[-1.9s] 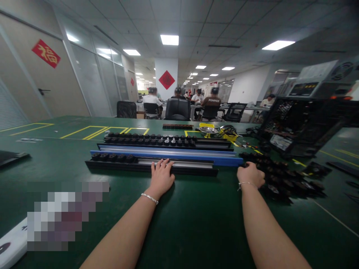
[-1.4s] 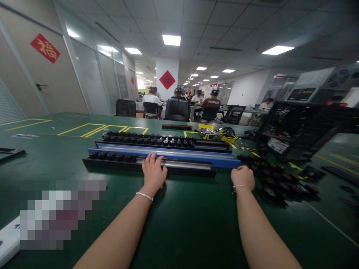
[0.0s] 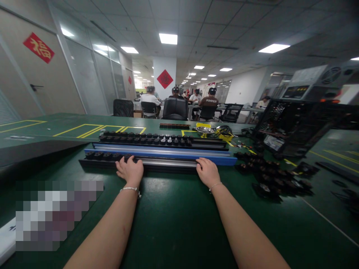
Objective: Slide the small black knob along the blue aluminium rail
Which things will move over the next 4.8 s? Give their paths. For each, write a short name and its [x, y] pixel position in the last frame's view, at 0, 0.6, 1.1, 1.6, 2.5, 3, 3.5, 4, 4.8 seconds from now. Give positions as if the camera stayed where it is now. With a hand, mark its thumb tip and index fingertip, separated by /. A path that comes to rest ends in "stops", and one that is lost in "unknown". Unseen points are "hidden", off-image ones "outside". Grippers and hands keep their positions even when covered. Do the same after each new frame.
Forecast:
small black knob: [128, 158] [131, 158] [134, 158] [137, 158] [139, 158] [143, 158] [143, 158] [149, 159] [154, 158]
left hand: [139, 160]/[134, 157] [141, 161]/[138, 158] [142, 162]/[140, 158] [144, 162]/[143, 159] [144, 162]/[144, 159] [147, 162]/[148, 159] [147, 163]/[149, 159] [153, 164]/[155, 161] [156, 164]/[159, 164]

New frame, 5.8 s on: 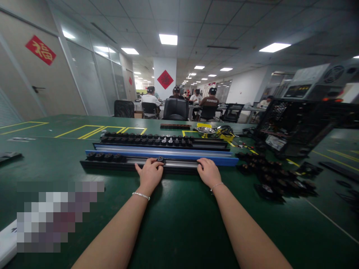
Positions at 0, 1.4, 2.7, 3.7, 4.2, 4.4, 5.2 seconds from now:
small black knob: [160, 160] [162, 161] [169, 162] [175, 162] [177, 161] [178, 161] [183, 161]
left hand: [159, 166]/[164, 165] [159, 167]/[158, 159] [165, 171]/[165, 160] [169, 175]/[171, 162] [172, 175]/[174, 162] stops
right hand: [200, 165]/[196, 161] [200, 165]/[197, 161] [200, 165]/[197, 162] [185, 164]/[184, 159] [179, 164]/[179, 158] [178, 164]/[180, 158] [181, 163]/[183, 159]

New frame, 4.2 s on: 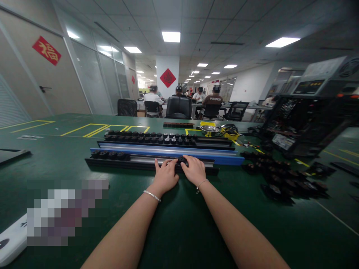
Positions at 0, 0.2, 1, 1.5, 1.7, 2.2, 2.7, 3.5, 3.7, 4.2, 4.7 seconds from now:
small black knob: [181, 160] [182, 160] [187, 160] [188, 160] [189, 160] [191, 160] [193, 161] [195, 161] [196, 161] [200, 161] [201, 161]
right hand: [183, 163]/[183, 156] [182, 163]/[183, 156] [185, 162]/[187, 158] [186, 161]/[187, 159] [187, 162]/[188, 159] [189, 162]/[190, 159] [192, 162]/[193, 160] [193, 162]/[195, 162] [194, 162]/[196, 162] [198, 162]/[200, 162] [199, 162]/[200, 162]

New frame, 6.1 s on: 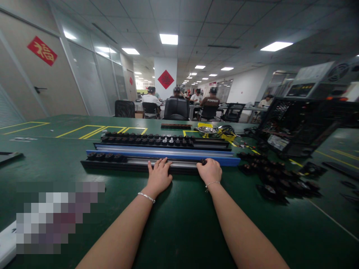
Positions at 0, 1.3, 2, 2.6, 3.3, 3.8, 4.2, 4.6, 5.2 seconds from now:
small black knob: [204, 162] [207, 162] [209, 162] [210, 163] [212, 163] [213, 163] [214, 163] [214, 163] [221, 164]
right hand: [201, 163]/[204, 163] [205, 163]/[206, 162] [205, 164]/[208, 163] [206, 164]/[210, 163] [208, 164]/[212, 161] [209, 164]/[212, 161] [209, 164]/[212, 161] [210, 164]/[212, 161] [217, 165]/[220, 163]

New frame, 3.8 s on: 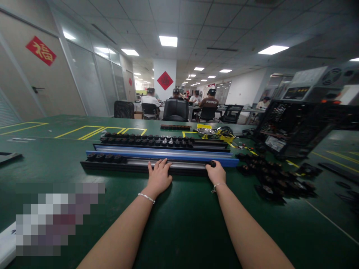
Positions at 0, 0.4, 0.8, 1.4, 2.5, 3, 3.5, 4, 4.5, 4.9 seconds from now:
small black knob: [213, 164] [213, 164] [213, 164] [220, 165] [251, 176] hidden hidden hidden hidden hidden
right hand: [209, 165]/[211, 162] [209, 165]/[211, 162] [209, 165]/[211, 162] [216, 166]/[219, 163] [252, 179]/[254, 174] [240, 175]/[237, 171] [242, 176]/[243, 173] [211, 172]/[209, 163] [199, 176]/[199, 169] [202, 176]/[199, 170]

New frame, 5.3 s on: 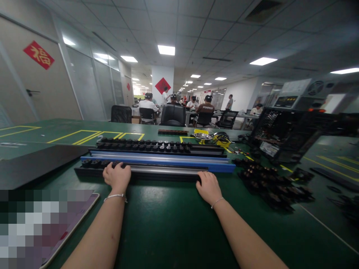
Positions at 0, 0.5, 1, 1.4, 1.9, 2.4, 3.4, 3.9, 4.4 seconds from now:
small black knob: [115, 164] [116, 165] [119, 165] [121, 165] [122, 165] [125, 165] [127, 166] stops
left hand: [128, 166]/[123, 163] [128, 166]/[124, 164] [129, 166]/[126, 164] [130, 167]/[128, 165] [131, 167]/[130, 165] [131, 166]/[125, 162] stops

